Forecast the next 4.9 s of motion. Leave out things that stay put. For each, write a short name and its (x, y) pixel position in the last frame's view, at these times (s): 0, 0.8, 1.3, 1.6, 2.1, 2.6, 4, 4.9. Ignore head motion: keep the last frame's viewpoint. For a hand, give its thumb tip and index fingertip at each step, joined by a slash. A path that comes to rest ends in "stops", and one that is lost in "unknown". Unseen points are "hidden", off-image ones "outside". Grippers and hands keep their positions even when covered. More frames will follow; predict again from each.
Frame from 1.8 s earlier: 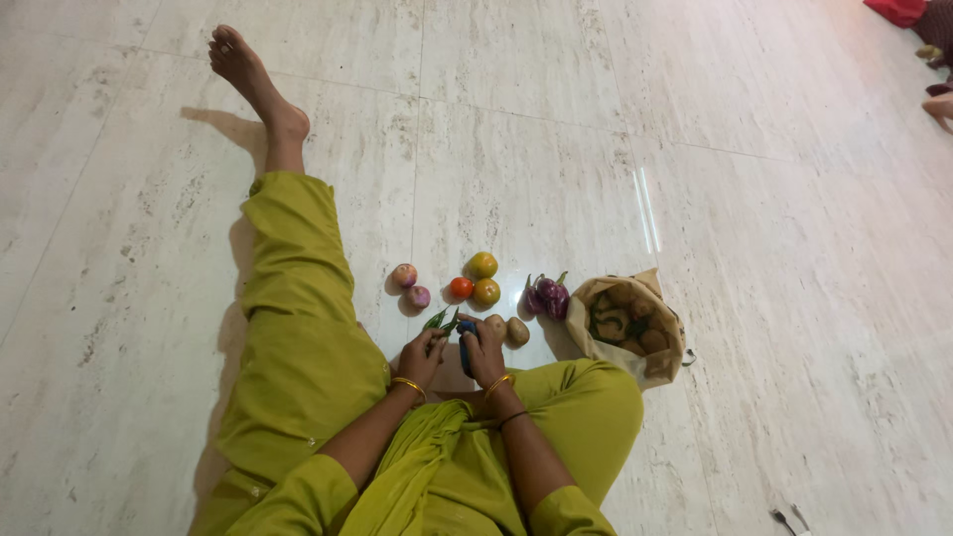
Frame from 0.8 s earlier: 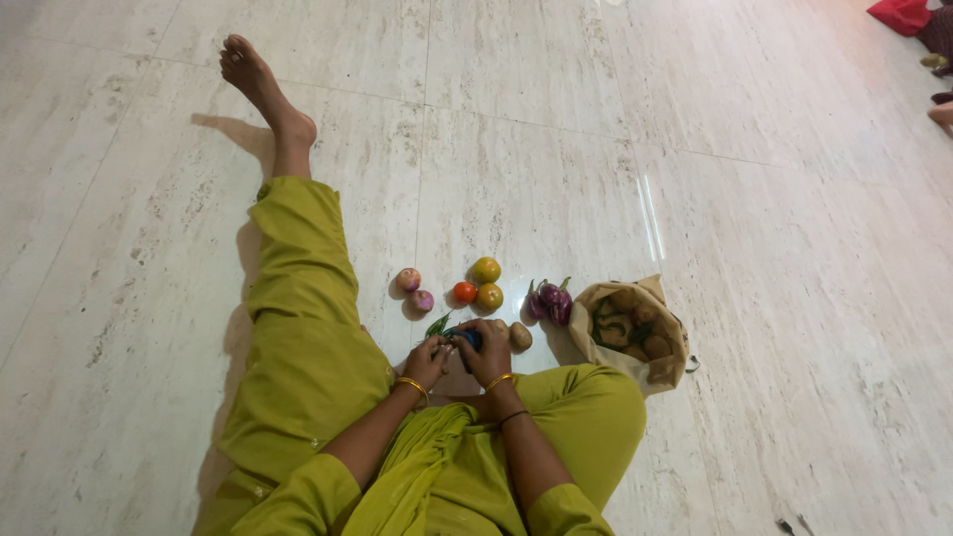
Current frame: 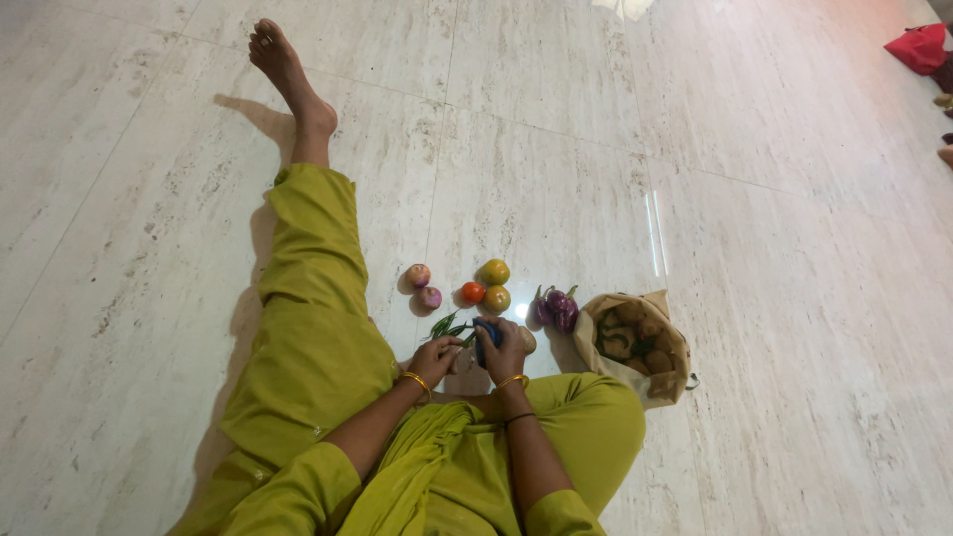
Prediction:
dark blue cloth: (487, 335) (481, 341) (492, 334) (469, 346) (471, 347) (486, 338) (457, 345) (461, 343)
left hand: (458, 350)/(464, 344) (455, 350)/(459, 345) (463, 350)/(473, 346) (456, 344)/(465, 344) (457, 346)/(467, 339) (458, 355)/(469, 344) (443, 335)/(445, 354) (446, 339)/(452, 342)
right hand: (477, 328)/(483, 318) (470, 333)/(476, 323) (483, 326)/(489, 316) (457, 340)/(459, 330) (460, 341)/(464, 328) (479, 328)/(481, 323) (459, 341)/(451, 324) (453, 343)/(464, 313)

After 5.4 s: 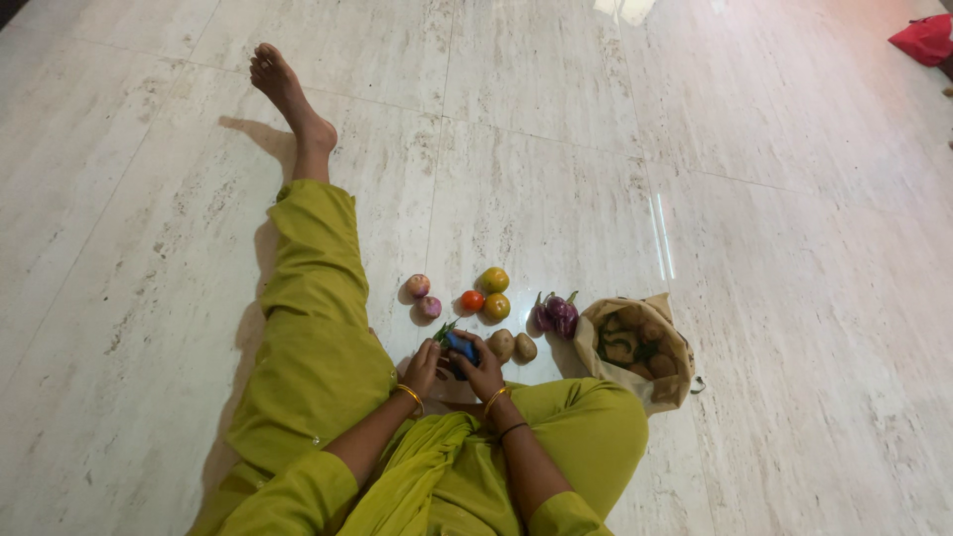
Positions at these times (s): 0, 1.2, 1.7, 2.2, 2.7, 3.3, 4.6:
dark blue cloth: (460, 348) (462, 354) (465, 347) (456, 347) (440, 356) (464, 355) (460, 349)
left hand: (439, 341)/(447, 346) (453, 356)/(441, 347) (449, 351)/(437, 336) (447, 349)/(435, 338) (445, 348)/(430, 343) (426, 330)/(445, 331) (452, 360)/(454, 364)
right hand: (452, 356)/(455, 331) (468, 346)/(461, 335) (475, 343)/(476, 331) (459, 348)/(462, 338) (445, 358)/(446, 332) (462, 363)/(468, 332) (459, 357)/(456, 331)

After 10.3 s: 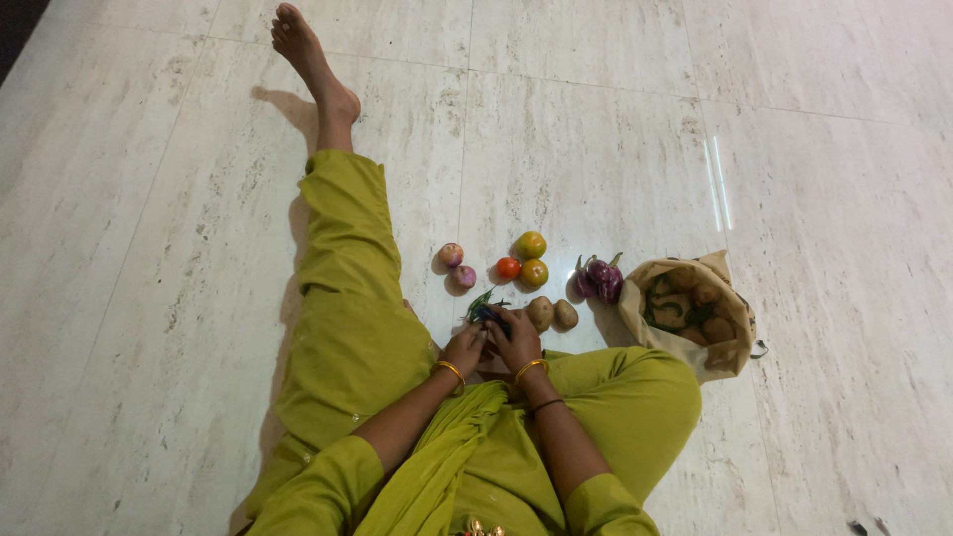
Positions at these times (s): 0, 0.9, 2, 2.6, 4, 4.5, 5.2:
dark blue cloth: (491, 317) (513, 307) (489, 322) (490, 320) (508, 308) (495, 318) (511, 310)
right hand: (489, 323)/(490, 304) (506, 311)/(512, 292) (486, 331)/(485, 307) (487, 331)/(485, 307) (503, 314)/(508, 300) (489, 324)/(495, 309) (506, 315)/(510, 299)

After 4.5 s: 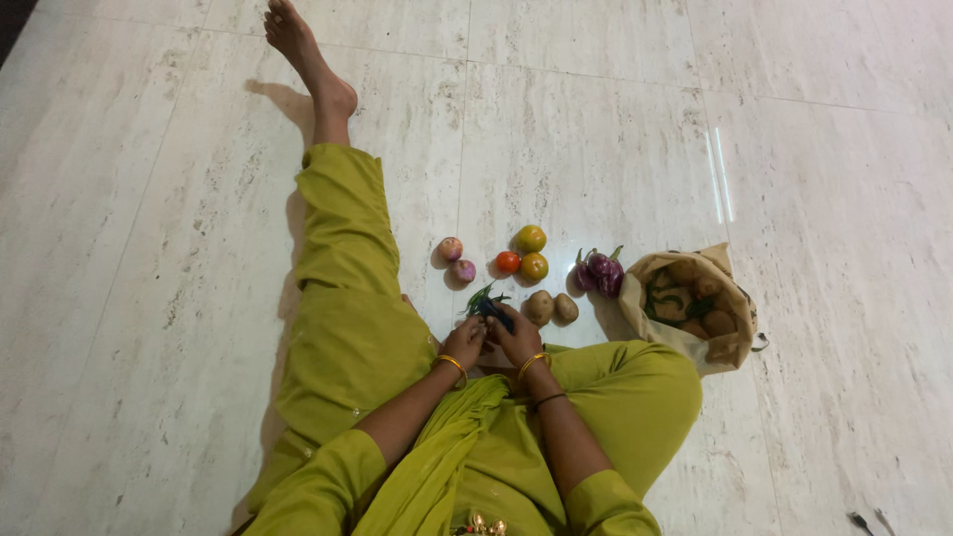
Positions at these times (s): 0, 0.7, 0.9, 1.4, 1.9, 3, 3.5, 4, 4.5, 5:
green chili: (493, 322) (494, 324) (491, 326) hidden hidden hidden hidden hidden (463, 319) (466, 318)
right hand: (490, 319)/(495, 303) (507, 310)/(511, 293) (500, 315)/(499, 299) (501, 322)/(495, 303) (500, 324)/(492, 305) (497, 323)/(487, 301) (504, 311)/(497, 288) (492, 321)/(482, 295) stops

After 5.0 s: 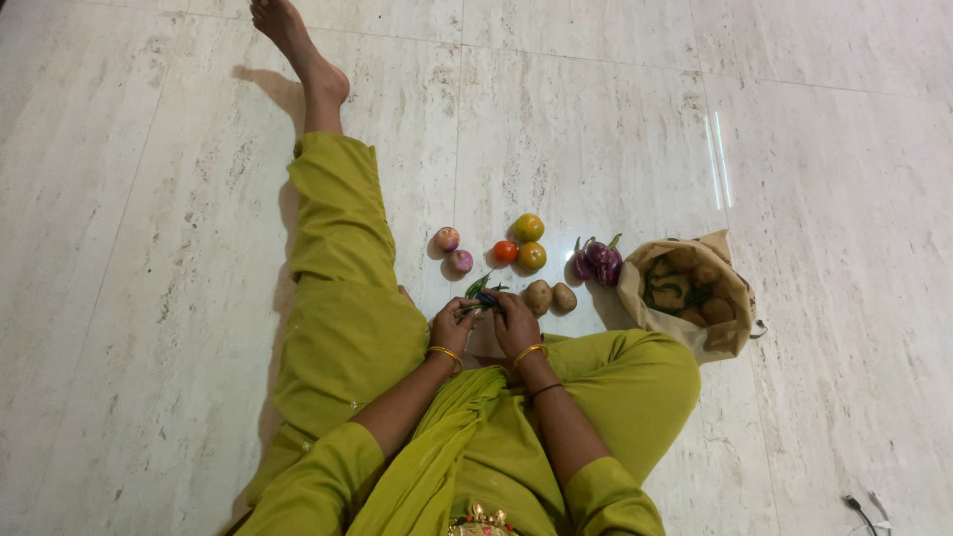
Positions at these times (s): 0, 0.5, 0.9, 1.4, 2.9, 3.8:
dark blue cloth: (488, 301) (506, 298) (679, 288) (662, 286) (681, 300) (506, 309)
green chili: (465, 311) (456, 308) (469, 314) (486, 320) (486, 320) hidden
green chili: hidden hidden hidden hidden (706, 290) (489, 310)
right hand: (496, 309)/(486, 289) (511, 305)/(502, 283) (674, 294)/(688, 281) (658, 291)/(669, 277) (694, 284)/(695, 283) (500, 317)/(503, 300)

